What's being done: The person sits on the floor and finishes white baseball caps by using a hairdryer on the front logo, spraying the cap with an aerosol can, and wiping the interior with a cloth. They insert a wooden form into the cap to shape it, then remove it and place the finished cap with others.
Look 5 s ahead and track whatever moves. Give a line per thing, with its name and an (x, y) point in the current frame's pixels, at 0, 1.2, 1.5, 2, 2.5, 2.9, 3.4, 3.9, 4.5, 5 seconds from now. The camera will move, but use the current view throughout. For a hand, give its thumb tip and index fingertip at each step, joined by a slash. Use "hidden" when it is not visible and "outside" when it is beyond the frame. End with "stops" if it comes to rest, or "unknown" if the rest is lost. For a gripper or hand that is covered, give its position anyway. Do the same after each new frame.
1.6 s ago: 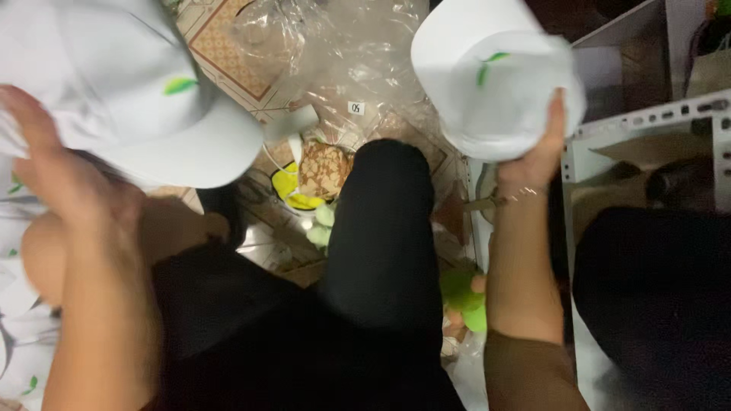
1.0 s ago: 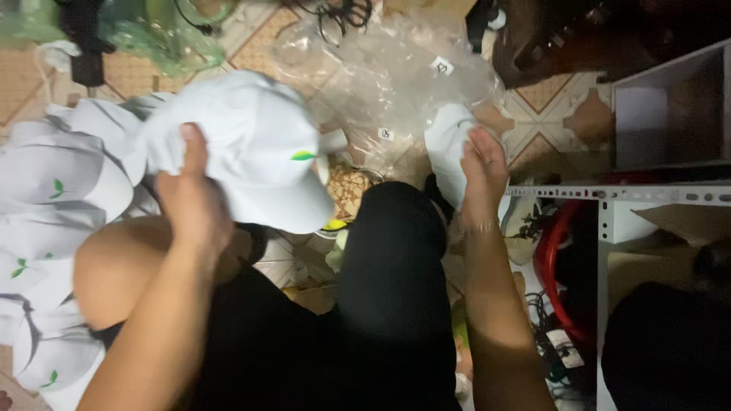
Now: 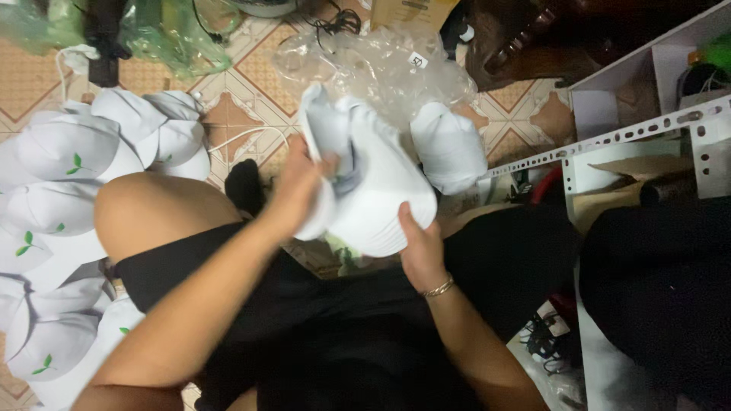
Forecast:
stack of white caps: (368, 177) (372, 142) (369, 128) (365, 107) stops
white cap with green sprout logo: hidden hidden (360, 95) (236, 78) (268, 56) (316, 89) (355, 299) (333, 302) (320, 296) (324, 294)
watermelon plush toy: (346, 253) (346, 253) (346, 253) (346, 253) (343, 216) (503, 147) (361, 245) (286, 330) (318, 303) (322, 289)
left hand: (330, 159)/(323, 134) (318, 136)/(321, 117) (357, 169)/(355, 123) (266, 102)/(268, 96) (325, 117)/(296, 82) (313, 175)/(327, 111) (317, 338)/(358, 269) (315, 294)/(301, 263) (305, 301)/(282, 238) (291, 310)/(265, 251)
right hand: (403, 206)/(397, 195) (418, 151)/(424, 141) (385, 152)/(388, 138) (349, 182)/(359, 174) (354, 222)/(358, 217) (553, 172)/(554, 156) (405, 215)/(414, 195) (357, 309)/(368, 232) (368, 326)/(339, 290) (337, 295)/(318, 285)

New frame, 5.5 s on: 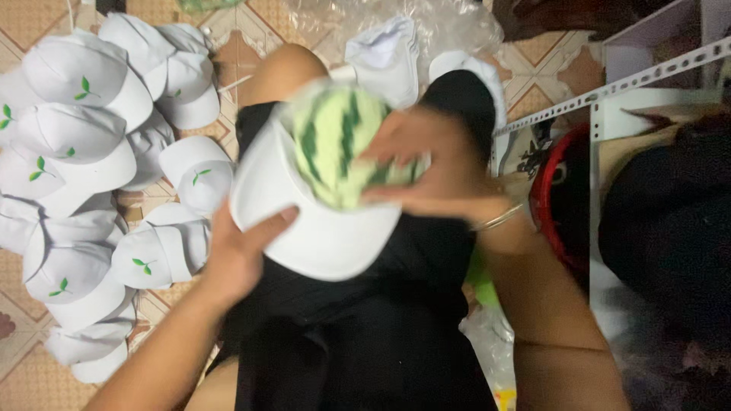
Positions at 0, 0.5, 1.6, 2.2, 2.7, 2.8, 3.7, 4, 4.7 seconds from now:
white cap with green sprout logo: (320, 200) (272, 17) (352, 83) (343, 284) (334, 236) (322, 241) (334, 235) (342, 227) (331, 227)
watermelon plush toy: (345, 143) outside (363, 23) hidden hidden hidden hidden (411, 160) (402, 161)
brown and green patterned cloth bundle: hidden (377, 128) (536, 88) (381, 216) (407, 198) (401, 201) (397, 213) (399, 209) (400, 206)
left hand: (290, 211)/(280, 180) (264, 21)/outside (323, 106)/(314, 28) (314, 246)/(329, 220) (310, 247)/(319, 181) (309, 245)/(314, 179) (317, 249)/(306, 181) (346, 268)/(343, 211) (316, 266)/(326, 249)
right hand: (373, 176)/(375, 162) (388, 101)/(398, 100) (539, 116)/(532, 114) (355, 270)/(338, 223) (335, 226)/(338, 220) (339, 240)/(341, 224) (386, 243)/(399, 215) (392, 260)/(389, 241) (371, 253)/(352, 249)

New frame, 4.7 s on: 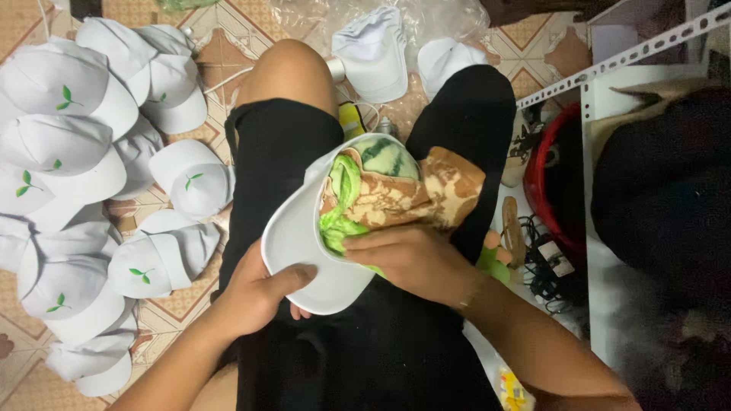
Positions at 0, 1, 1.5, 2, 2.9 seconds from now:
white cap with green sprout logo: (320, 234) (323, 227) (320, 231) (324, 225) (336, 217)
watermelon plush toy: (383, 160) (397, 178) (390, 180) (386, 194) (397, 179)
brown and green patterned cloth bundle: (388, 205) (365, 213) (359, 202) (345, 205) (359, 199)
left hand: (308, 274)/(316, 257) (328, 270)/(326, 237) (315, 276)/(306, 216) (318, 273)/(321, 239) (150, 367)/(172, 352)
right hand: (362, 256)/(342, 254) (352, 254)/(349, 249) (343, 249)/(336, 246) (337, 252)/(341, 251) (368, 234)/(361, 230)

